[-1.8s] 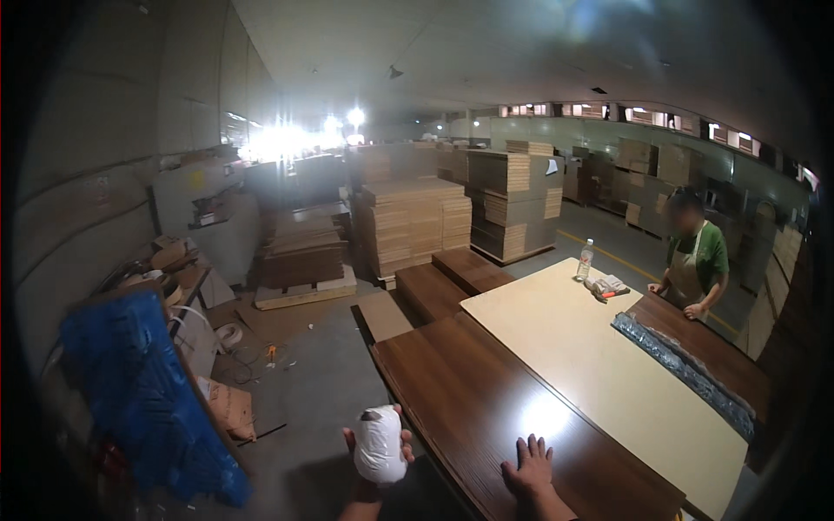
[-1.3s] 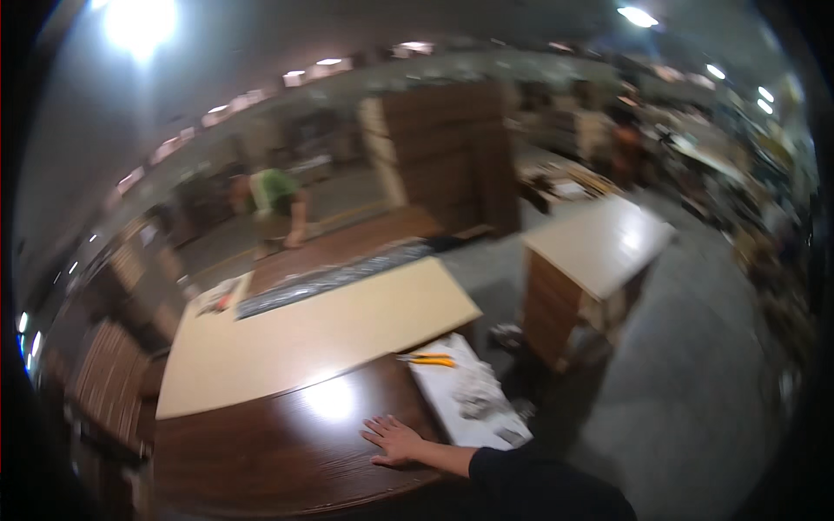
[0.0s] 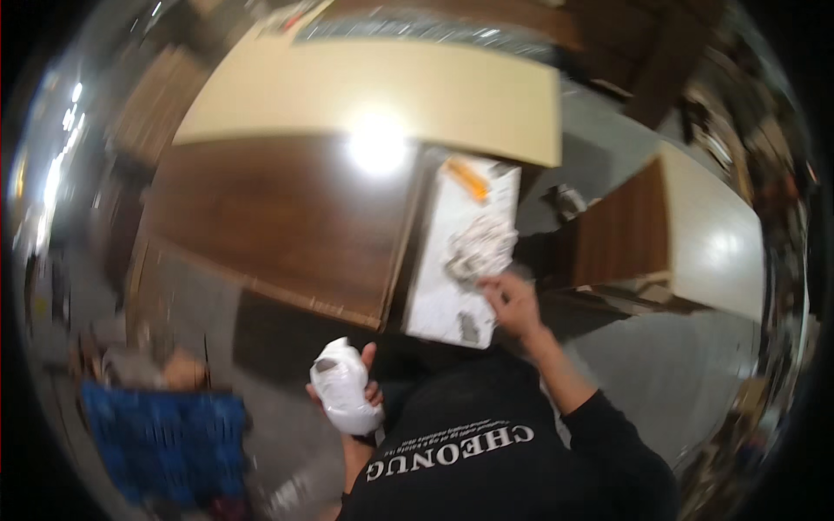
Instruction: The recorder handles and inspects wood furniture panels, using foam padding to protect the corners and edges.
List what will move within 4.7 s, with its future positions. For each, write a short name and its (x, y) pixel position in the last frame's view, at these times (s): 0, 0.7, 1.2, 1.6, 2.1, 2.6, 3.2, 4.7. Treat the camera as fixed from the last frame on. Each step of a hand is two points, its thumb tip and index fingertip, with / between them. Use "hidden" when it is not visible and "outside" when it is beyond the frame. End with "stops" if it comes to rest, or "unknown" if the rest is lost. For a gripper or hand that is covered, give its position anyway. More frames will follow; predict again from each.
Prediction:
white plastic squeeze bag: (344, 387) (309, 347) (320, 335) (321, 331) (316, 330) (311, 327) (303, 323) (274, 309)
left hand: (302, 385)/(342, 345) (309, 353)/(284, 321) (328, 343)/(300, 307) (331, 340)/(303, 303) (328, 339)/(301, 301) (323, 334)/(297, 298) (315, 330)/(290, 295) (284, 314)/(269, 285)
right hand: (485, 290)/(481, 283) (331, 194)/(334, 173) (332, 196)/(335, 174) (333, 193)/(337, 173) (331, 196)/(334, 176) (332, 193)/(336, 172) (333, 193)/(337, 171) (346, 182)/(352, 168)

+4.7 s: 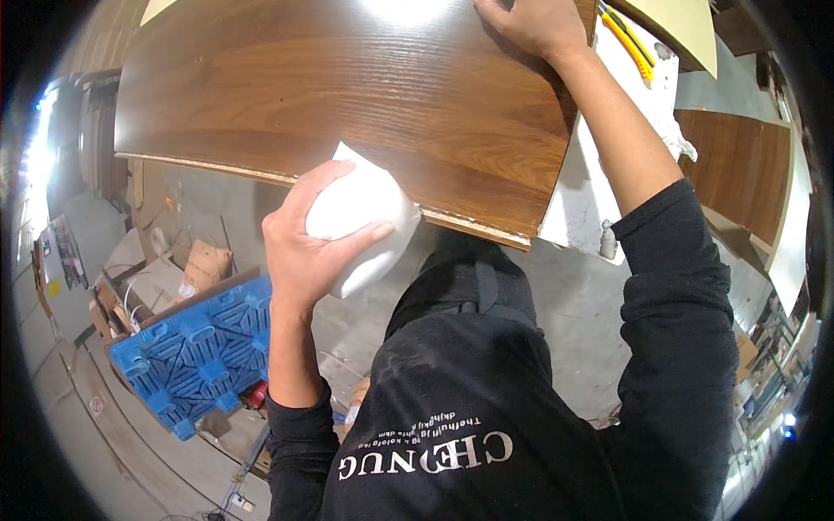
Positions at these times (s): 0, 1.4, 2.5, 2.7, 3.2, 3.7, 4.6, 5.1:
white plastic squeeze bag: (362, 218) (296, 201) (249, 189) (238, 185) (226, 185) (212, 183) (182, 178) (169, 175)
left hand: (383, 224)/(347, 171) (308, 203)/(283, 151) (256, 190)/(240, 144) (247, 187)/(230, 143) (233, 184)/(219, 148) (218, 181)/(205, 147) unknown
right hand: outside outside (505, 2)/outside (507, 3)/outside (521, 5)/outside (519, 1)/outside outside (303, 6)/outside

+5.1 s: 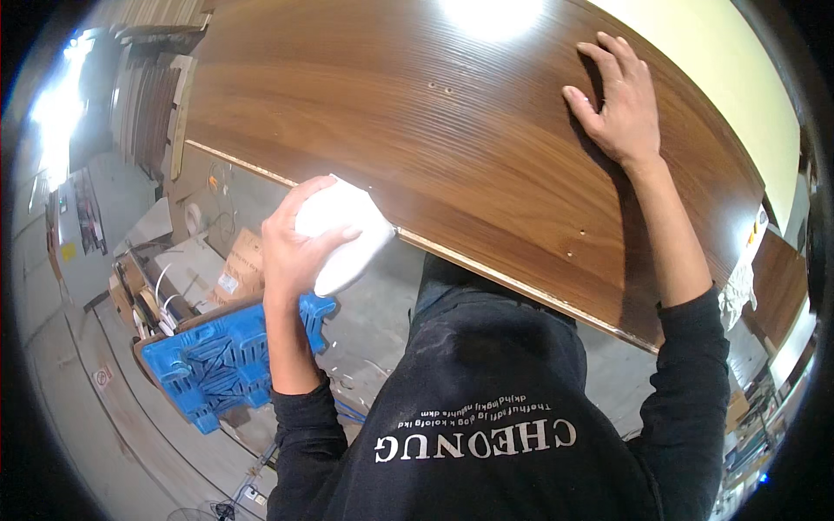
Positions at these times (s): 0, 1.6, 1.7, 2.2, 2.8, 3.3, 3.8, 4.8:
white plastic squeeze bag: (343, 232) (259, 182) (258, 182) (242, 175) (224, 167) (209, 164) (200, 160) (185, 155)
left hand: (352, 228)/(331, 186) (263, 174)/(253, 141) (261, 173)/(252, 141) (242, 164)/(234, 139) (224, 158)/(219, 136) (209, 154)/(204, 133) (199, 148)/(196, 130) (182, 139)/(179, 128)
right hand: (574, 86)/(588, 47) (534, 43)/(547, 16) (536, 42)/(548, 16) (550, 47)/(562, 24) (560, 50)/(570, 27) (569, 57)/(576, 35) unknown

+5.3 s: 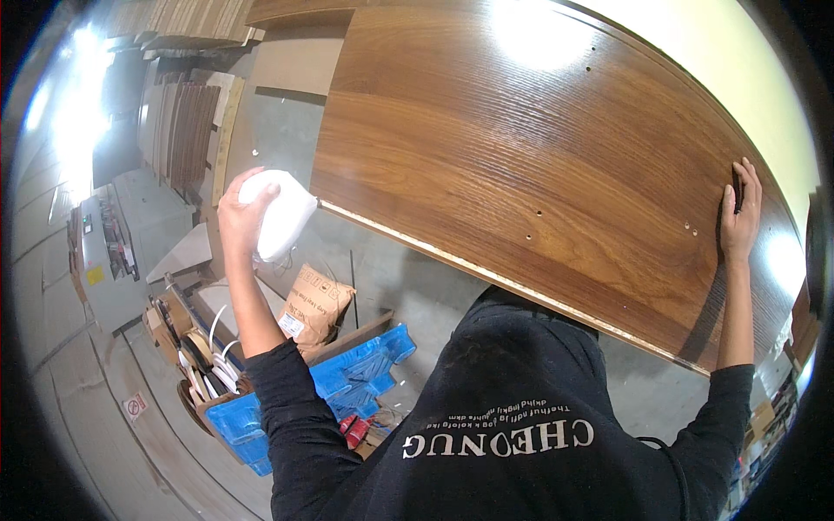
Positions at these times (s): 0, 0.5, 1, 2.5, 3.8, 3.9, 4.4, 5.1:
white plastic squeeze bag: (279, 212) (271, 205) (297, 334) (582, 423) (587, 373) (592, 372) (545, 349) (489, 350)
left hand: (274, 187)/(262, 172) (265, 180)/(254, 168) (280, 354)/(282, 300) (556, 441)/(580, 367) (591, 378)/(577, 325) (600, 375)/(583, 322) (545, 345)/(540, 293) (491, 336)/(458, 297)
right hand: (734, 186)/(738, 163) (736, 186)/(740, 164) (728, 179)/(734, 159) (759, 306)/(782, 278) (765, 306)/(783, 282) unknown

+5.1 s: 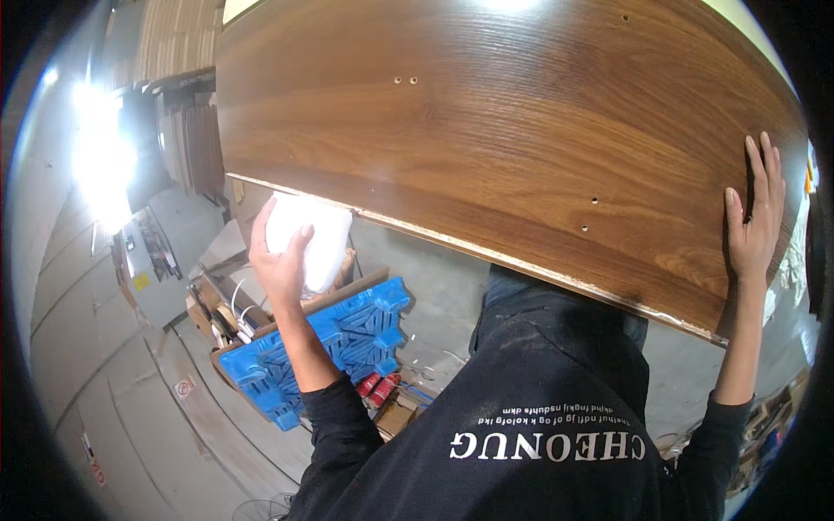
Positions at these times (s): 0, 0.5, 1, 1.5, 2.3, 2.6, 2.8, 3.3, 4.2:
white plastic squeeze bag: (310, 238) (289, 226) (286, 226) (234, 266) (371, 319) (383, 340) (405, 346) (408, 352) (388, 313)
glossy brown wood-grain panel: (410, 89) (410, 89) (410, 89) (410, 89) (410, 89) (410, 89) (410, 89) (410, 89) (562, 117)
left hand: (302, 226)/(274, 200) (288, 211)/(260, 188) (279, 207)/(254, 189) (227, 265)/(232, 240) (321, 322)/(372, 297) (341, 332)/(377, 321) (374, 337)/(404, 330) (376, 341)/(410, 332) (370, 309)/(394, 268)
right hand: (739, 184)/(751, 140) (739, 185)/(751, 141) (738, 186)/(751, 144) (734, 191)/(749, 149) (717, 174)/(749, 144) (683, 252)/(709, 219) (623, 301)/(630, 281) (601, 285)/(601, 263) (729, 289)/(730, 274)

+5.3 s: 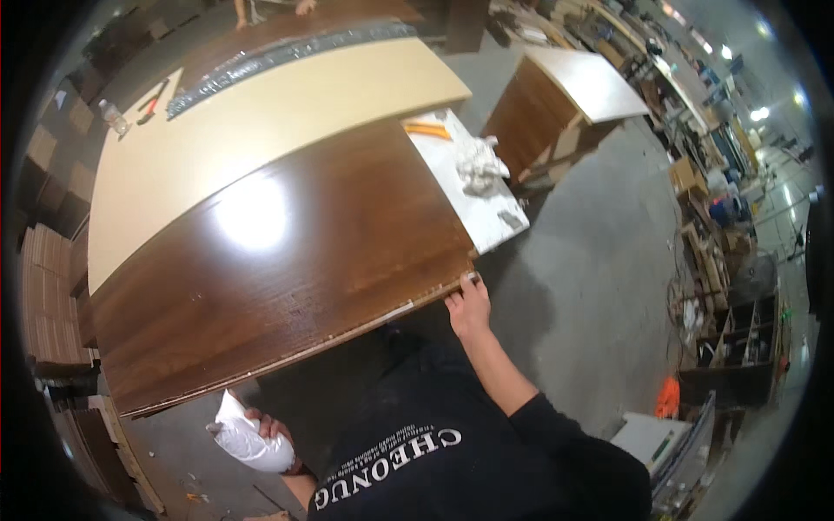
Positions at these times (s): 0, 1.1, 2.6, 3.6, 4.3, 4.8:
white plastic squeeze bag: (249, 436) (244, 418) (169, 443) (129, 362) (154, 393) (141, 368)
glossy brown wood-grain panel: (280, 267) (248, 171) (199, 210) (179, 202) (181, 148) (138, 169)
left hand: (232, 432)/(233, 396) (256, 427)/(259, 411) (152, 449)/(150, 413) (114, 366)/(112, 340) (140, 392)/(144, 369) (124, 371)/(129, 344)
right hand: (463, 277)/(469, 269) (384, 80)/(377, 93) (231, 261)/(246, 249) (190, 300)/(186, 304) (126, 232)/(136, 236) (234, 333)/(242, 339)

